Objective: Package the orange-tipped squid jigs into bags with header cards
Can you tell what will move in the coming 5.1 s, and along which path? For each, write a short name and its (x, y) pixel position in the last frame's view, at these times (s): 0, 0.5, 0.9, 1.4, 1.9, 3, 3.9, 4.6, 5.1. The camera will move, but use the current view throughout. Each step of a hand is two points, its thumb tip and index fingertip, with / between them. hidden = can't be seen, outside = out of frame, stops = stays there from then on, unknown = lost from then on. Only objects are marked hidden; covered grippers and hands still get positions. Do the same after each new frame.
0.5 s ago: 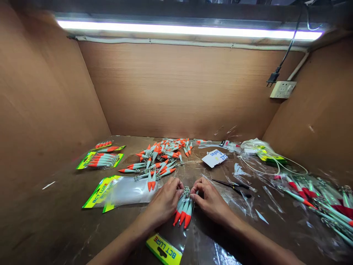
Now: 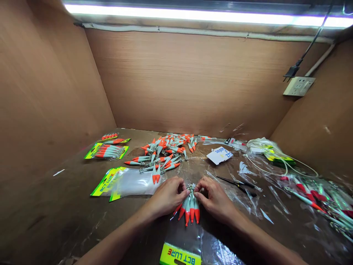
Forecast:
clear header-card bag filled with squid jigs: (186, 223) (191, 221) (196, 206) (193, 196) (195, 191) (190, 204) (191, 206) (189, 207) (188, 202)
left hand: (189, 191)/(185, 193) (192, 188)/(190, 190) (200, 201)/(200, 191) (197, 189)/(195, 183) (193, 187)/(190, 190) (191, 202)/(192, 196) (194, 201)/(191, 196) (194, 203)/(191, 199) (194, 200)/(192, 193)
right hand: (197, 194)/(197, 195) (201, 189)/(201, 191) (208, 182)/(207, 184) (198, 188)/(194, 181) (196, 187)/(197, 190) (208, 189)/(206, 191) (208, 191)/(201, 193) (206, 194)/(206, 202) (206, 195)/(205, 202)

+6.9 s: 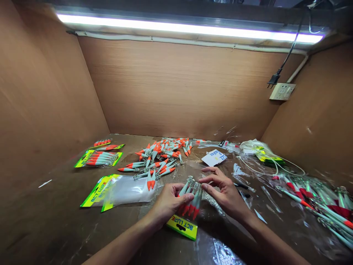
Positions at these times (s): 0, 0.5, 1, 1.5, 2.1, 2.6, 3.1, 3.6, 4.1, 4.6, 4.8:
clear header-card bag filled with squid jigs: (189, 206) (189, 207) (191, 210) (191, 209) (195, 219) (194, 226) (182, 224) (180, 221) (177, 227) (176, 231) (177, 232)
left hand: (195, 195)/(194, 195) (193, 193)/(186, 194) (196, 200)/(193, 194) (197, 200)/(196, 203) (201, 207)/(199, 212) (203, 205)/(204, 195) (186, 185)/(192, 183) (184, 183)/(188, 180) (184, 186)/(192, 182) (183, 189)/(190, 188) (184, 189)/(191, 185)
right hand: (204, 184)/(200, 184) (203, 186)/(206, 188) (205, 183)/(205, 169) (204, 181)/(200, 181) (200, 186)/(200, 190) (202, 185)/(204, 193) (188, 182)/(183, 180) (213, 152)/(210, 155) (186, 178)/(183, 181) (186, 183)/(183, 185) (189, 179)/(186, 183)

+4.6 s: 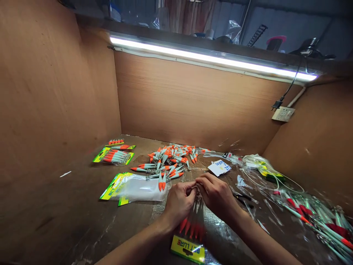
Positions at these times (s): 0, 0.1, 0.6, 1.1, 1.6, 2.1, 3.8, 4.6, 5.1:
clear header-card bag filled with squid jigs: (191, 226) (191, 228) (195, 208) (198, 208) (197, 221) (196, 227) hidden (94, 170) (94, 170)
white cardboard sleeve with blue lettering: (220, 168) (220, 168) (220, 168) (220, 168) (220, 168) (220, 168) (187, 198) (185, 207) (184, 202)
orange-tipped squid jig: hidden hidden hidden hidden hidden hidden hidden (188, 173) (194, 204)
left hand: (197, 189)/(203, 190) (198, 189)/(204, 187) (195, 177)/(194, 176) (199, 179)/(198, 176) (197, 190)/(195, 193) (198, 208)/(201, 194) unknown
right hand: (200, 184)/(196, 186) (202, 181)/(200, 185) (267, 161)/(264, 165) (212, 182)/(206, 179) (206, 193)/(205, 194) (207, 198)/(201, 198) (200, 181)/(198, 178) (192, 175)/(191, 176) (196, 207)/(195, 208)

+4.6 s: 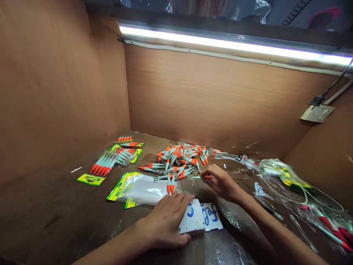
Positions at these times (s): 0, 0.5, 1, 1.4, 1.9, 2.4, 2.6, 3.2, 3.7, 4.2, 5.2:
white cardboard sleeve with blue lettering: (197, 217) (197, 210) (197, 212) (195, 213) (194, 211) (188, 215) (188, 215) (188, 215) (188, 215) (198, 212) (200, 216)
orange-tipped squid jig: (200, 177) (208, 215) (210, 222) stops
orange-tipped squid jig: (185, 174) (185, 174) (185, 174) (182, 174) (197, 162) (185, 182) (184, 181) (188, 185) (187, 179) (219, 188) (211, 215)
left hand: (190, 234)/(195, 199) (187, 227)/(198, 194) (187, 235)/(196, 193) (187, 237)/(196, 194) (193, 212)/(191, 193) (184, 179)/(190, 182) (183, 179)/(188, 182) (187, 185)/(193, 187) (182, 179)/(186, 185) (192, 235)/(194, 188) (194, 240)/(198, 192)
right hand: (205, 180)/(204, 180) (209, 217)/(208, 219) (205, 191)/(203, 194) (184, 175)/(184, 176) (201, 165)/(201, 163) (191, 186)/(186, 184) (189, 186)/(183, 187) (186, 198)/(189, 195) (192, 184)/(184, 188) (225, 193)/(222, 192) (199, 155)/(197, 155)

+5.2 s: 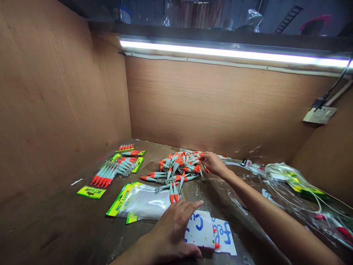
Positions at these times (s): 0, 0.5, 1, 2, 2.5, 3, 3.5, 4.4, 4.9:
white cardboard sleeve with blue lettering: (207, 232) (205, 232) (211, 223) (210, 238) (209, 224) (215, 220) (210, 224) (208, 232) (209, 233)
orange-tipped squid jig: (199, 158) (199, 155) (232, 215) (222, 224) stops
orange-tipped squid jig: hidden hidden hidden (183, 173) (217, 179) (226, 209) (217, 218) hidden hidden
left hand: (202, 260)/(203, 203) (199, 260)/(202, 205) (200, 245)/(203, 198) (203, 263)/(205, 208) (198, 246)/(202, 200) (201, 237)/(203, 195) (201, 247)/(202, 199) (200, 260)/(203, 217) (198, 258)/(203, 215)
right hand: (202, 162)/(200, 162) (199, 159)/(199, 162) (243, 217)/(238, 217) (192, 178)/(183, 177) (224, 185)/(221, 183) (236, 213)/(234, 214) (225, 227)/(225, 225) (176, 195)/(182, 195) (168, 186)/(172, 188)

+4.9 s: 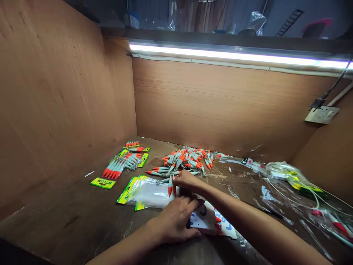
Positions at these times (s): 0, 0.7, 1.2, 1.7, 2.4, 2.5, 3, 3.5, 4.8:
white cardboard sleeve with blue lettering: (210, 219) (210, 217) (213, 206) (213, 212) (233, 224) (236, 225) (239, 227) (235, 221) (238, 215)
orange-tipped squid jig: (222, 225) (222, 225) (222, 225) (222, 225) hidden hidden hidden hidden (230, 201)
orange-tipped squid jig: (221, 218) (221, 218) (221, 218) (221, 218) hidden hidden hidden hidden (231, 207)
orange-tipped squid jig: (221, 213) (221, 213) (221, 213) (221, 213) hidden hidden hidden hidden (230, 212)
orange-tipped squid jig: hidden (218, 205) (218, 205) (218, 205) hidden hidden hidden hidden (231, 219)
orange-tipped squid jig: (174, 185) (217, 160) (230, 198) (220, 203) hidden hidden hidden hidden (231, 225)
empty clear bag with yellow header card: (148, 193) (148, 193) (148, 193) (148, 193) (151, 195) (154, 195) (202, 208) (186, 205) (184, 220)
left hand: (200, 241)/(204, 205) (198, 240)/(206, 201) (196, 222)/(205, 191) (202, 235)/(206, 195) (164, 193)/(159, 194) (172, 191)/(166, 192) (214, 198)/(209, 187) (197, 186)/(193, 193) (200, 209)/(198, 204)
right hand: (172, 180)/(176, 181) (217, 167)/(216, 165) (241, 203)/(236, 201) (222, 202)/(219, 203) (245, 227)/(223, 212) (238, 212)/(224, 201) (227, 198)/(221, 201) (232, 242)/(229, 227) (256, 232)/(243, 205)

